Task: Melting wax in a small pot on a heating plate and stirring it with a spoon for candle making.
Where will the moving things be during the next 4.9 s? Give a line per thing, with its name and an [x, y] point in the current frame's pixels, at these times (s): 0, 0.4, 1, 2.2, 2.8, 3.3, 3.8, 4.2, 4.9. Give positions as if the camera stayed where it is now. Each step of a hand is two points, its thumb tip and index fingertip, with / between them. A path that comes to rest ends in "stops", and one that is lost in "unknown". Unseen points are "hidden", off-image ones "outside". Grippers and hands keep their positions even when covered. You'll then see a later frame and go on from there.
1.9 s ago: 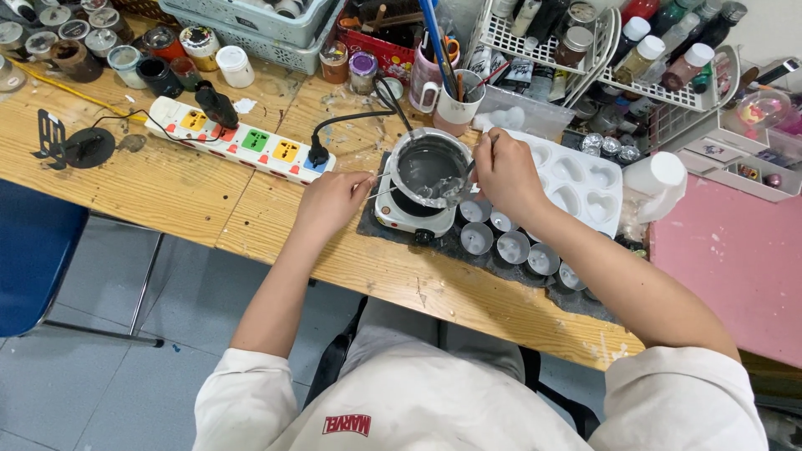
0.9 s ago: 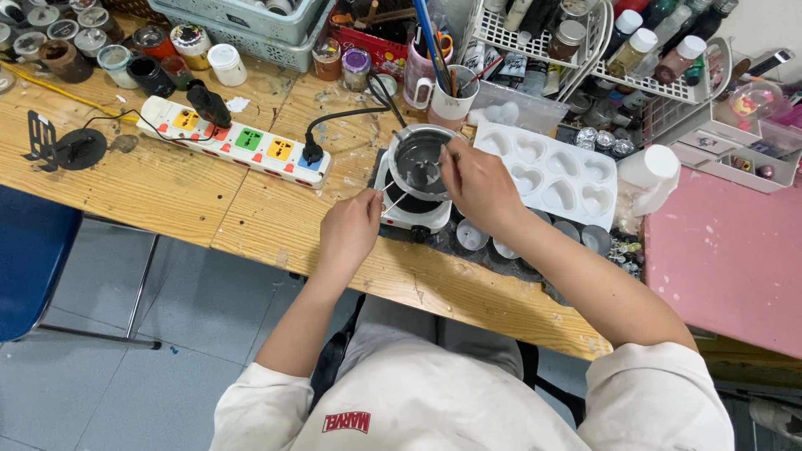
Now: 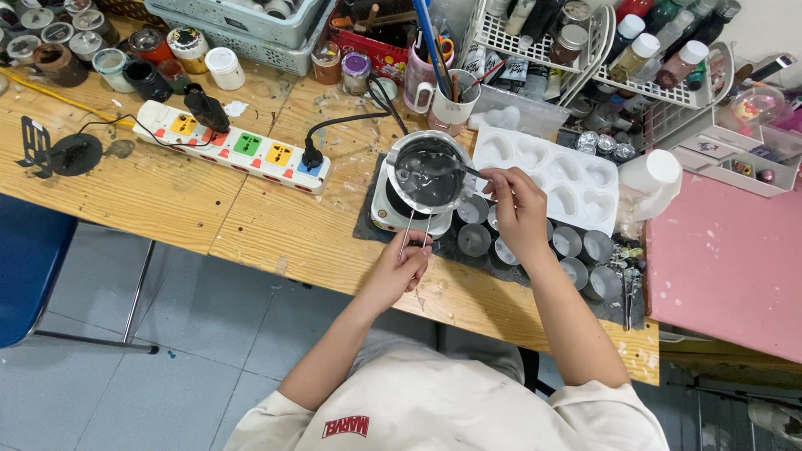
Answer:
metal spoon: [461, 168] [461, 195] [464, 189] [457, 203] [464, 176] [469, 180] [469, 180] hidden hidden
small round tealight cup: [474, 239] [474, 239] [474, 239] [474, 239] [474, 239] [474, 239] [478, 245] [471, 189] [426, 176]
right hand: [497, 175]/[484, 173] [492, 181]/[475, 190] [496, 189]/[485, 191] [483, 226]/[474, 209] [496, 182]/[496, 165] [496, 247]/[514, 224] [468, 264]/[489, 234] [469, 217]/[476, 169] [438, 202]/[429, 159]

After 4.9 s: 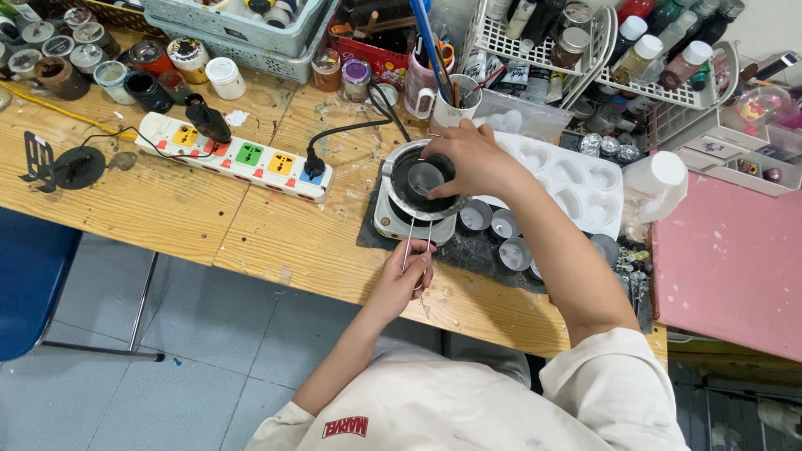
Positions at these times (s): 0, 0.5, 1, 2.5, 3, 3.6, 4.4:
metal spoon: hidden [466, 185] [456, 187] [443, 193] [445, 195] [442, 192] [460, 184]
right hand: [438, 205]/[428, 162] [481, 201]/[492, 183] [477, 181]/[469, 173] [463, 198]/[455, 189] [462, 200]/[457, 195] [459, 198]/[453, 190] [478, 200]/[472, 193]

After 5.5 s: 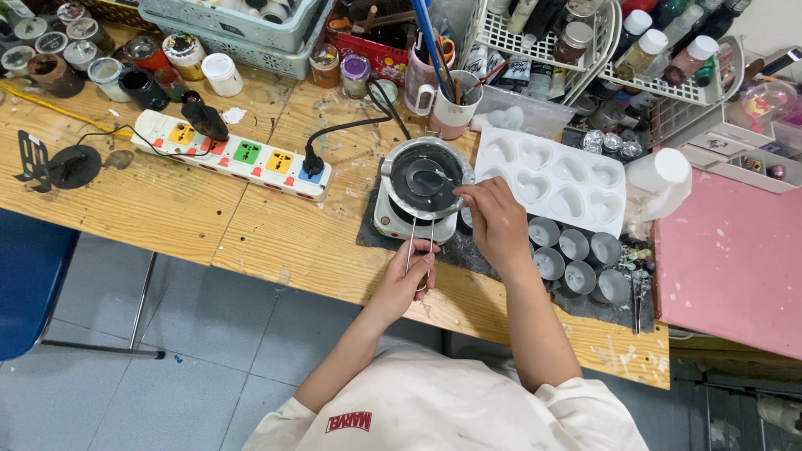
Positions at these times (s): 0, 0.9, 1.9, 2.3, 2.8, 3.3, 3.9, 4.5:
metal spoon: [447, 185] [448, 205] [477, 170] [453, 199] [444, 191] [480, 165] [439, 196] [474, 169]
right hand: [463, 196]/[458, 189] [471, 207]/[464, 206] [521, 186]/[508, 182] [480, 206]/[473, 205] [502, 189]/[482, 190] [523, 186]/[510, 180] [481, 198]/[467, 198] [519, 187]/[505, 183]

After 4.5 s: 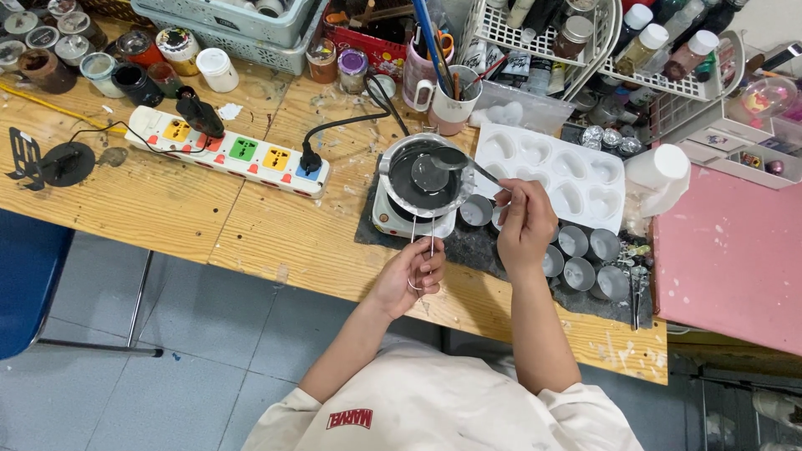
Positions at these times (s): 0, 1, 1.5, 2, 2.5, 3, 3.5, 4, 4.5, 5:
metal spoon: [474, 167] [451, 184] [450, 186] [445, 190] [451, 207] [443, 189] [458, 199] [447, 199] [460, 181] [447, 208]
small round tealight cup: [430, 173] [421, 177] [423, 180] [425, 180] [426, 195] [424, 173] [433, 190] [415, 182] [435, 180] [418, 190]
right hand: [519, 185]/[505, 182] [507, 177]/[491, 179] [466, 195]/[461, 189] [458, 193]/[454, 187] [470, 200]/[463, 198] [458, 191]/[454, 186] [469, 198]/[466, 195] [461, 196]/[454, 192] [478, 195]/[473, 191] [465, 206]/[458, 199]

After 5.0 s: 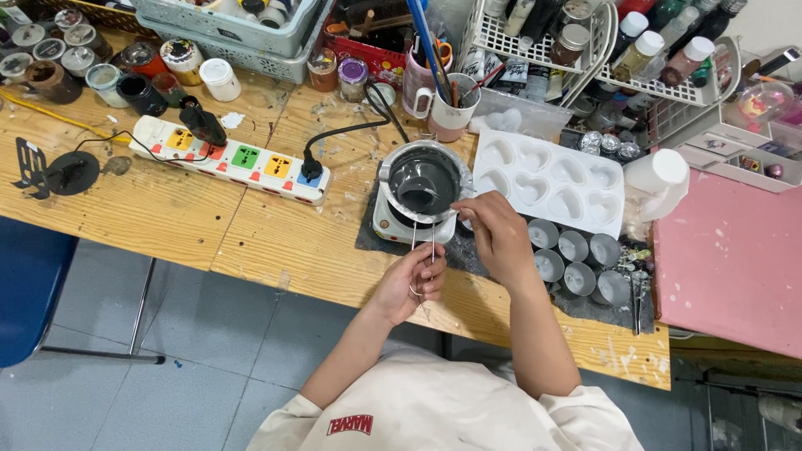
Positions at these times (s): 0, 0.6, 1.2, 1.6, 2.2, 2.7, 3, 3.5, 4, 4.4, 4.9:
metal spoon: [446, 213] [444, 203] [450, 195] [461, 195] [464, 181] [453, 207] [442, 202] [449, 190] [468, 178] [467, 179] [461, 182]
small round tealight cup: [417, 195] [414, 184] [432, 189] [429, 194] [420, 193] [421, 193] [419, 190] [409, 188] [417, 191] [421, 191] [416, 196]
right hand: [464, 210]/[458, 203] [455, 212]/[451, 197] [463, 209]/[457, 201] [486, 191]/[476, 190] [500, 189]/[489, 187] [470, 200]/[463, 199] [452, 204]/[449, 198] [488, 180]/[472, 186] [519, 183]/[501, 183] [489, 185]/[482, 184] [498, 188]/[485, 189]

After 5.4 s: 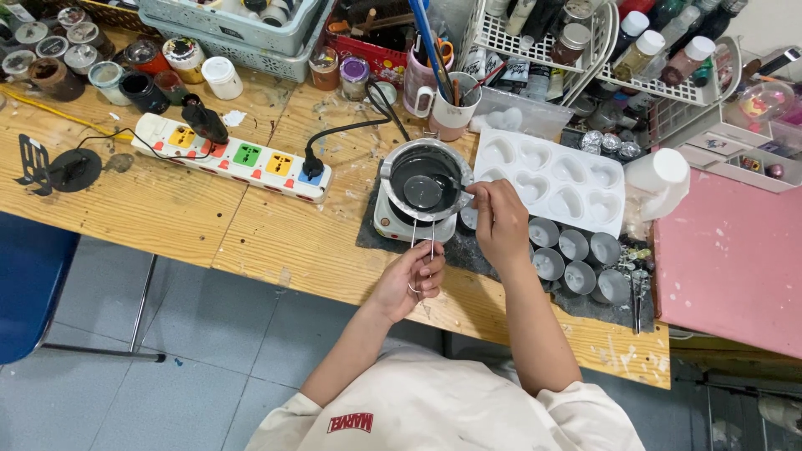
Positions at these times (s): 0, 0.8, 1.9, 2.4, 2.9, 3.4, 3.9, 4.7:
metal spoon: [461, 187] [468, 181] [461, 187] [471, 183] [468, 187] [513, 201] [505, 262] [485, 273]
right hand: [477, 188]/[471, 188] [516, 181]/[498, 184] [499, 205]/[488, 204] [486, 201]/[481, 197] [491, 215]/[488, 211] [568, 228]/[551, 219] [507, 302]/[510, 288] [640, 297]/[652, 300]

